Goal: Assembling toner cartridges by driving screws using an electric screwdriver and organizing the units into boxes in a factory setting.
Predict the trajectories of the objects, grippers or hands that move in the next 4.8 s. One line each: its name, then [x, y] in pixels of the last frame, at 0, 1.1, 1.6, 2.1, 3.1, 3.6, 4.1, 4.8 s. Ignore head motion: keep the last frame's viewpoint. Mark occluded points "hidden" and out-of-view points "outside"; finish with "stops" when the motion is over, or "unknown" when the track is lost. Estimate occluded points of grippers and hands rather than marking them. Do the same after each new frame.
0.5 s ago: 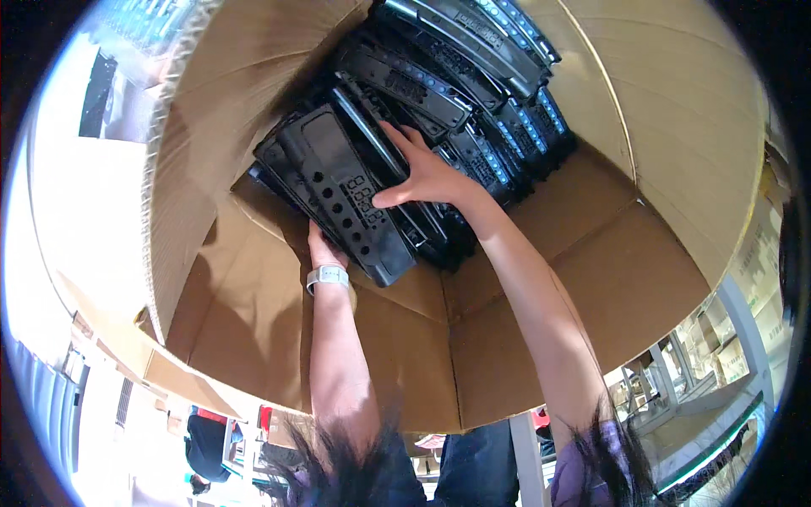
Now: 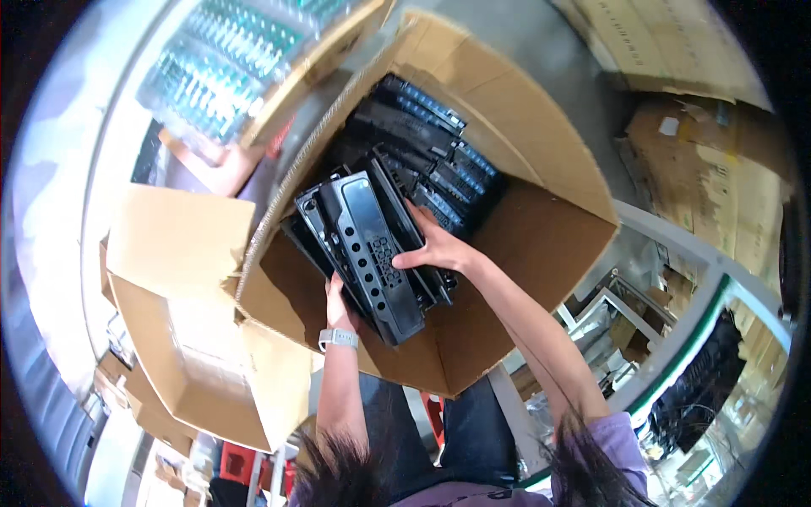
stack of black plastic cartridge panels: [370, 251] [696, 499] [709, 426] [702, 399] [704, 425] stops

